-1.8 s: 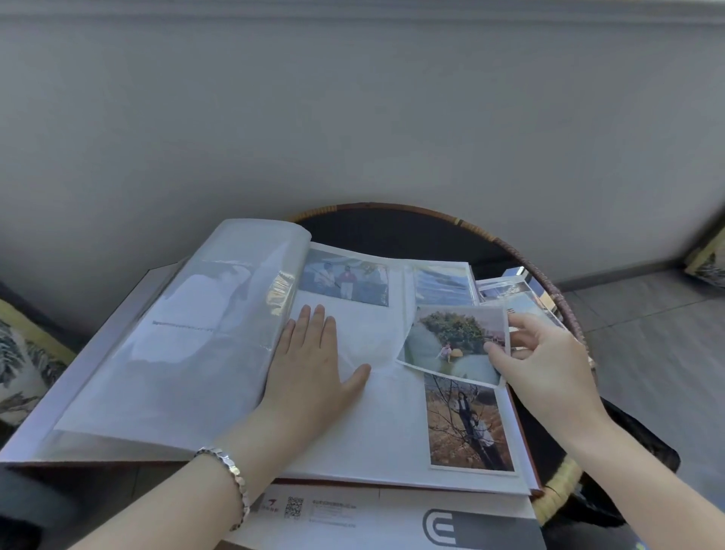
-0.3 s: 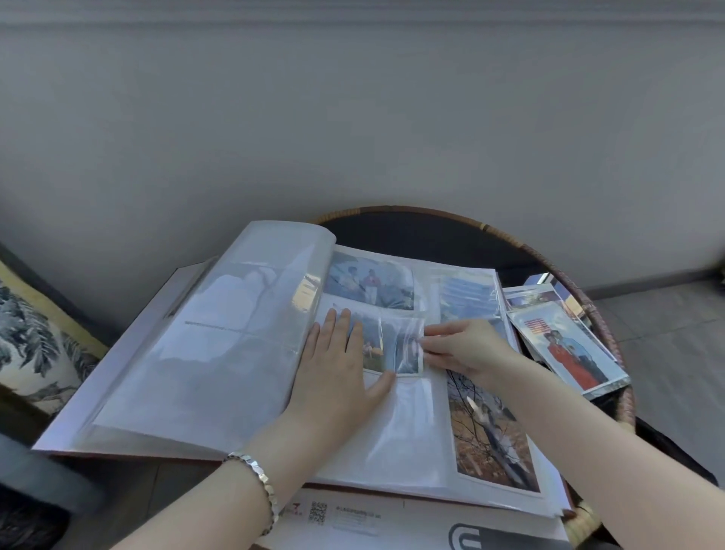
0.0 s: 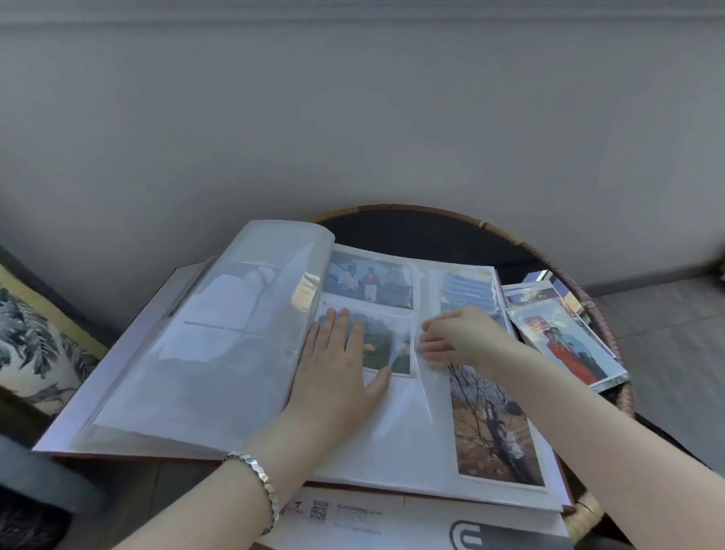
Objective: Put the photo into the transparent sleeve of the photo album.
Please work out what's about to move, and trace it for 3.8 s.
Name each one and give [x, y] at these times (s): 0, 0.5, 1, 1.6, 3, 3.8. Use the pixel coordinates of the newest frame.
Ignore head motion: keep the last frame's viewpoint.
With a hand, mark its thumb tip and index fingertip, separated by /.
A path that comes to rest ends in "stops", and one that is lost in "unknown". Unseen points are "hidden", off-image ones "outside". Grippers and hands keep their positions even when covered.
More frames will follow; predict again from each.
photo of green bush and boulders: [368, 340] [355, 333] stops
photo of person in red coat: [569, 348] [569, 348] [577, 338] [568, 330] [182, 343] [133, 357]
left hand: [386, 352]/[356, 297] [387, 355]/[360, 302] [433, 356]/[424, 324] [458, 322]/[447, 324] [144, 333]/[138, 346] [129, 327]/[124, 343]
right hand: [431, 336]/[425, 336] [431, 340]/[426, 321] [541, 351]/[557, 354] [557, 316]/[547, 330] [257, 312]/[253, 301] [179, 357]/[182, 333]

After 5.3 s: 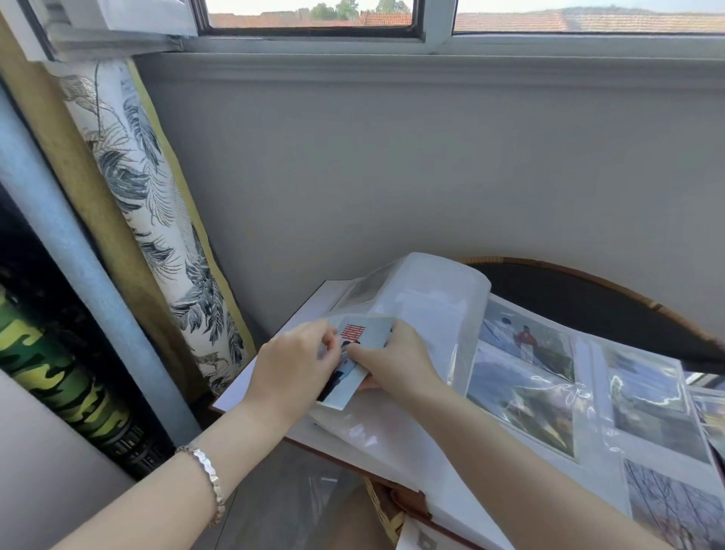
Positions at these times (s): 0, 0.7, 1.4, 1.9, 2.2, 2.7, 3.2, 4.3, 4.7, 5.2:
photo of person in red coat: [352, 356] [331, 347] [325, 350] hidden hidden hidden hidden hidden hidden hidden
photo of couple by chain railing: [714, 417] [714, 417] [714, 417] [714, 417] outside [704, 446] [665, 485] outside outside [674, 549]
left hand: [335, 337]/[329, 349] [331, 347]/[326, 360] [323, 358]/[336, 350] [596, 449]/[589, 418] [601, 475]/[586, 444] [664, 411]/[644, 426] [595, 453]/[587, 430] [599, 529]/[571, 541] [599, 531]/[568, 537] [616, 524]/[584, 527]
right hand: [347, 349]/[346, 341] [344, 360]/[335, 354] [379, 351]/[370, 336] outside/[716, 429] outside outside [706, 503]/[707, 480] outside outside/[688, 549] outside/[700, 537]

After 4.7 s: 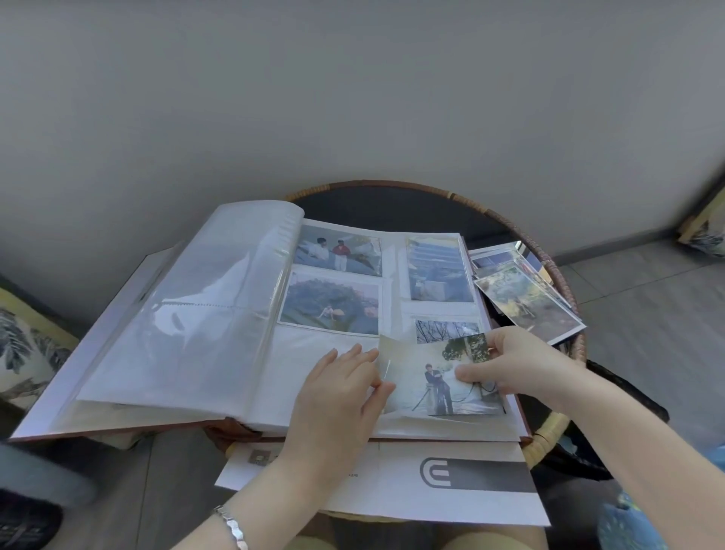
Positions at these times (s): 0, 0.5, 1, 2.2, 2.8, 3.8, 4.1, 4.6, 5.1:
photo of couple by chain railing: [439, 375] [446, 370] [431, 369] [317, 370] stops
white-bordered photo of person in woods: [529, 302] [529, 302] [529, 302] [529, 302] [528, 294] [527, 300] [542, 315] [528, 323] [528, 296]
left hand: [387, 381]/[373, 396] [389, 370]/[381, 383] [393, 371]/[387, 376] [391, 387]/[391, 381] [435, 329]/[441, 320] [495, 379]/[452, 304] [469, 371]/[453, 336] [473, 425]/[473, 371] [414, 328]/[396, 339]
right hand: [449, 375]/[454, 366] [455, 363]/[459, 354] [439, 364]/[442, 353] [387, 357]/[385, 331] [521, 314]/[533, 327] [528, 283]/[533, 271] [540, 297]/[535, 285] [521, 303]/[508, 306] [530, 271]/[510, 271]

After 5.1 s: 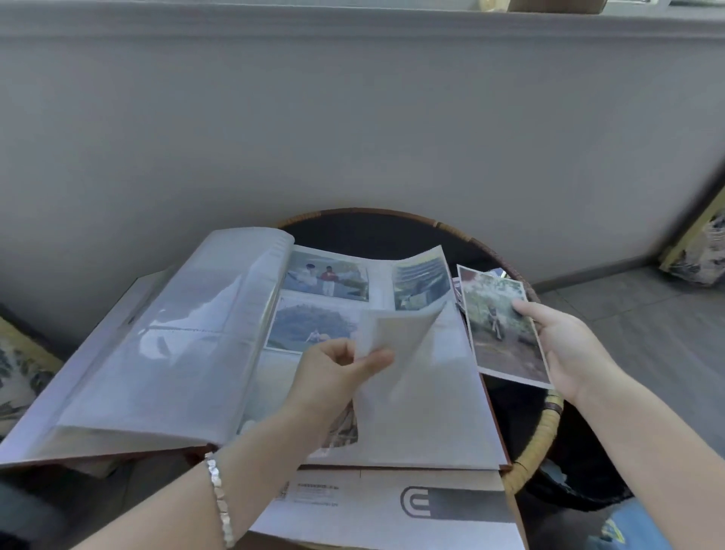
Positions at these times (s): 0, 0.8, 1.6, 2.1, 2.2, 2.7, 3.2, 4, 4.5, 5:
white-bordered photo of person in woods: [502, 327] [377, 367] [427, 279] [414, 284] [419, 281] [423, 285] [421, 282] [394, 293] [370, 285] [349, 284]
left hand: [394, 356]/[377, 367] [324, 322]/[330, 302] [372, 298]/[361, 274] [370, 295]/[371, 278] [368, 294]/[372, 280] [360, 306]/[360, 316] [361, 300]/[361, 311] [364, 295]/[363, 307] [348, 292]/[327, 266] [365, 313]/[310, 263]
right hand: [505, 301]/[487, 301] [374, 333]/[370, 345] [448, 266]/[441, 280] [434, 273]/[433, 286] [442, 272]/[440, 285] [443, 277]/[445, 295] [441, 273]/[439, 283] [403, 285]/[407, 298] [399, 286]/[395, 290] [369, 290]/[371, 287]

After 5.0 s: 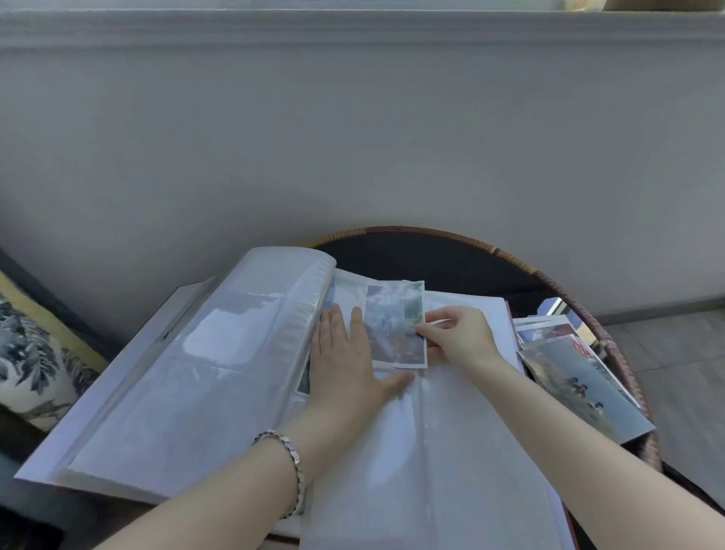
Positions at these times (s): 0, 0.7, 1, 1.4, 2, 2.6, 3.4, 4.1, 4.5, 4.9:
white-bordered photo of person in woods: [395, 324] [380, 317] stops
photo of three people in field: [586, 387] [586, 387] [591, 393] [595, 399] [583, 403] [280, 316] [206, 264] [146, 267] [176, 272] [187, 276]
left hand: [411, 359]/[352, 294] [411, 364]/[356, 297] [421, 366]/[384, 299] [421, 368]/[391, 312] [450, 344]/[414, 286] [270, 281]/[255, 261] [238, 251]/[244, 266] [143, 257]/[145, 262] [185, 261]/[187, 264] [200, 265]/[203, 268]
right hand: [416, 329]/[418, 326] [401, 337]/[398, 322] [514, 342]/[502, 336] [555, 408]/[594, 378] [541, 330]/[528, 322] [364, 313]/[357, 308] [282, 270]/[280, 267] [254, 324]/[280, 275] stops

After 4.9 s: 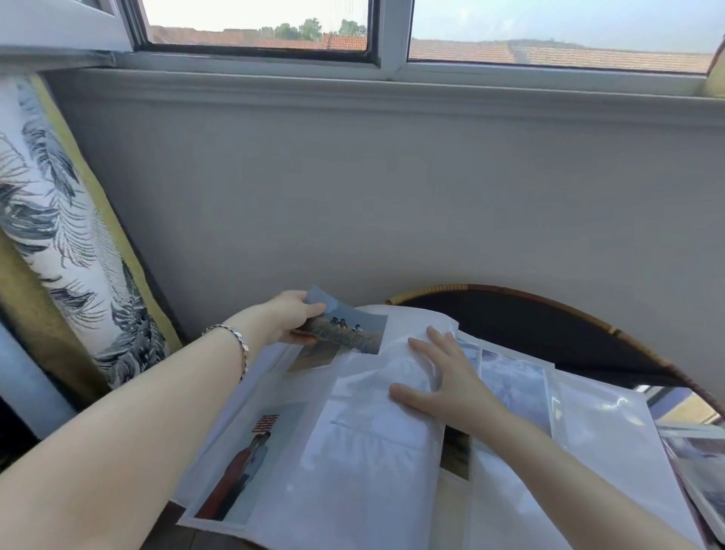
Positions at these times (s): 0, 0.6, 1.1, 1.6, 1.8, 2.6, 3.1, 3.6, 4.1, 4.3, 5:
photo of three people in field: [343, 324] [391, 331] [376, 318] [386, 325] [390, 325] [397, 309] [405, 314] [407, 316] [395, 329] stops
photo album with transparent sleeves: [437, 448] [437, 448] [437, 448] [432, 447] [433, 448] [429, 447] [432, 448] [430, 448] [424, 453] [414, 455] [414, 455]
left hand: [325, 305]/[326, 308] [379, 329]/[349, 310] [347, 304]/[341, 302] [377, 327]/[353, 303] [373, 331]/[353, 305] [366, 284]/[360, 274] [362, 294]/[370, 298] [366, 288]/[369, 293] [459, 366]/[454, 352] [452, 378]/[449, 363] [577, 461]/[604, 469]
right hand: [388, 384]/[406, 331] [395, 379]/[434, 319] [387, 374]/[420, 323] [385, 383]/[425, 319] [398, 362]/[436, 314] [397, 362]/[439, 312] [413, 361]/[446, 318] [411, 371]/[439, 322] [460, 388]/[454, 383] [591, 443]/[580, 411] outside

